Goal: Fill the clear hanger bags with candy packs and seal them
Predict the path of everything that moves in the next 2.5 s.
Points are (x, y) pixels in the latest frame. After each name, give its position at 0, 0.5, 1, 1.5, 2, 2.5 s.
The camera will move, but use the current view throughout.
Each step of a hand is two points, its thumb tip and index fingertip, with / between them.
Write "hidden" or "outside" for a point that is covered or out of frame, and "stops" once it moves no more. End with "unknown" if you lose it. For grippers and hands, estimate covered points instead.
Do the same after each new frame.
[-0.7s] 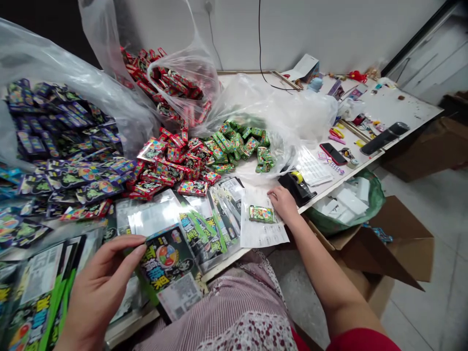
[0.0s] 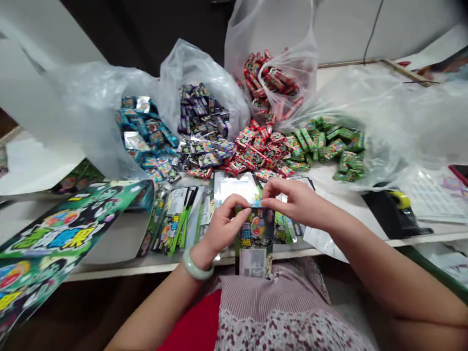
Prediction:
printed hanger bag with blue candy end: (255, 241) (250, 239) (252, 239) (66, 325) (64, 231) (114, 201)
printed cardboard display box: (91, 224) (91, 224) (91, 224) (31, 267) (83, 200) (91, 186)
left hand: (249, 209)/(250, 209) (254, 209)/(247, 206) (254, 221)/(250, 205) outside/(56, 331) (64, 247)/(80, 228) (63, 202)/(58, 190)
right hand: (263, 202)/(265, 206) (254, 202)/(257, 205) (251, 207)/(257, 211) (147, 237)/(114, 219) (102, 161)/(110, 168) (116, 168)/(127, 174)

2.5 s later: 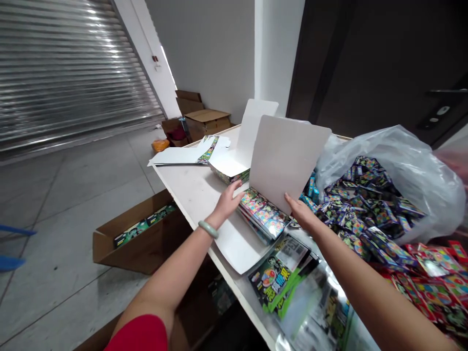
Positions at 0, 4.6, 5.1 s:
printed hanger bag with blue candy end: (262, 212) (292, 202) (292, 202)
printed cardboard display box: (266, 198) (259, 175) (259, 175)
plastic bag of blue candy packs: (320, 171) (390, 136) (345, 134)
right hand: (285, 194)/(278, 197) (415, 127)/(400, 125) unknown

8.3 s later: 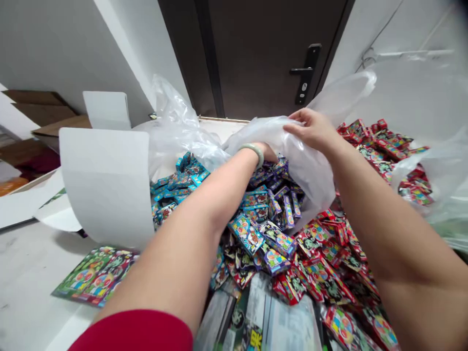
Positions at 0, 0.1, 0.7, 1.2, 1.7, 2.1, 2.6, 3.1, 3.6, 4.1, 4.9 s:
plastic bag of purple candy packs: (285, 161) (279, 164) (280, 176) stops
right hand: (283, 129)/(286, 125) (282, 133)/(285, 129) (254, 170)/(260, 165) (262, 190)/(270, 183) (232, 235)/(232, 216) (115, 341)/(128, 303) outside outside/(290, 317) outside/(303, 317) outside unknown

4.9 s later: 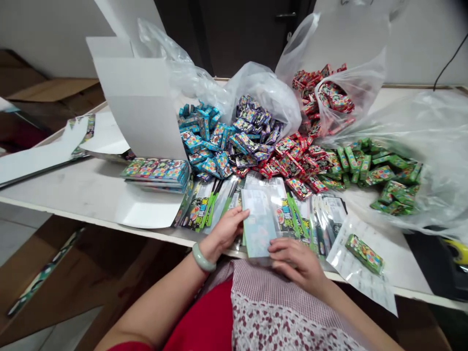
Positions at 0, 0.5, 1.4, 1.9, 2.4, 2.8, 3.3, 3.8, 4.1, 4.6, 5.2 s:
clear hanger bag with printed card: (257, 222) (262, 220) (216, 194) (256, 222) (266, 194) (256, 188) (271, 216) (280, 225) (275, 242) (276, 246) (274, 246)
clear hanger bag with printed card: (261, 224) (266, 220) (278, 223) (278, 228) (278, 228) (278, 228) hidden hidden hidden hidden hidden
left hand: (253, 213)/(254, 214) (268, 222)/(262, 220) (209, 184)/(204, 187) (258, 203)/(258, 210) (258, 199)/(262, 183) (258, 180)/(254, 173) (265, 190)/(261, 180) (274, 195)/(262, 178) (264, 203)/(266, 203) (270, 212)/(271, 209) (272, 214)/(274, 218)
right hand: (277, 262)/(272, 261) (270, 229)/(270, 206) (286, 213)/(295, 194) (274, 197)/(271, 184) (274, 190)/(270, 188) (280, 200)/(290, 175) (277, 230)/(277, 224) (293, 206)/(302, 185) (293, 215)/(287, 209) (291, 217)/(293, 217) (294, 216)/(292, 220)

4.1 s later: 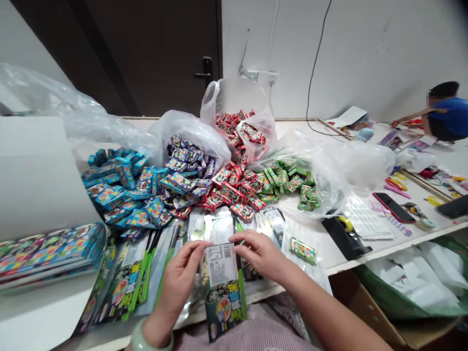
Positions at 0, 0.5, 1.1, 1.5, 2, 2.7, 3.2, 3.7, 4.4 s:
left hand: (206, 248)/(210, 246) (210, 258)/(212, 254) (211, 260)/(215, 263) (211, 267)/(215, 259) (208, 250)/(206, 249) (215, 248)/(214, 246) (221, 252)/(222, 252) (226, 255)/(220, 250) (216, 251)/(218, 242)
right hand: (236, 249)/(230, 245) (232, 254)/(235, 253) (234, 251)/(234, 256) (238, 260)/(234, 258) (292, 223)/(289, 227) (316, 232)/(316, 234) (230, 244)/(230, 248) (225, 245)/(226, 246) (228, 239)/(228, 238)

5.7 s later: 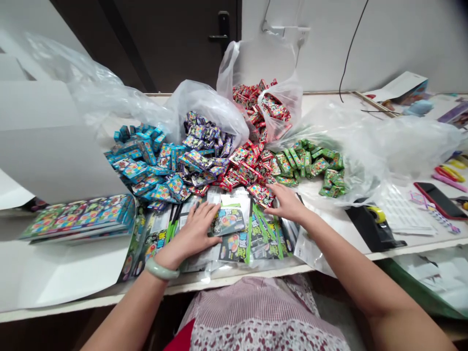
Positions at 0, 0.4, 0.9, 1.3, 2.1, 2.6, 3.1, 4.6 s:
clear hanger bag with printed card: (227, 220) (221, 220) (220, 224) (225, 230) (213, 223) (190, 218) (188, 198) (214, 206)
red candy pack: (262, 195) (248, 204) (244, 208) (248, 229) hidden hidden (183, 190) hidden
left hand: (219, 237)/(222, 206) (220, 240)/(216, 202) (217, 246)/(215, 206) (220, 250)/(219, 211) (211, 245)/(206, 208) (194, 236)/(183, 204) (183, 232)/(187, 188) (200, 218)/(233, 194)
right hand: (267, 210)/(267, 185) (259, 217)/(247, 190) (260, 217)/(243, 196) (266, 229)/(237, 211) (239, 219)/(230, 200) (233, 179)/(230, 179) (254, 205)/(249, 206) (233, 213)/(228, 212)

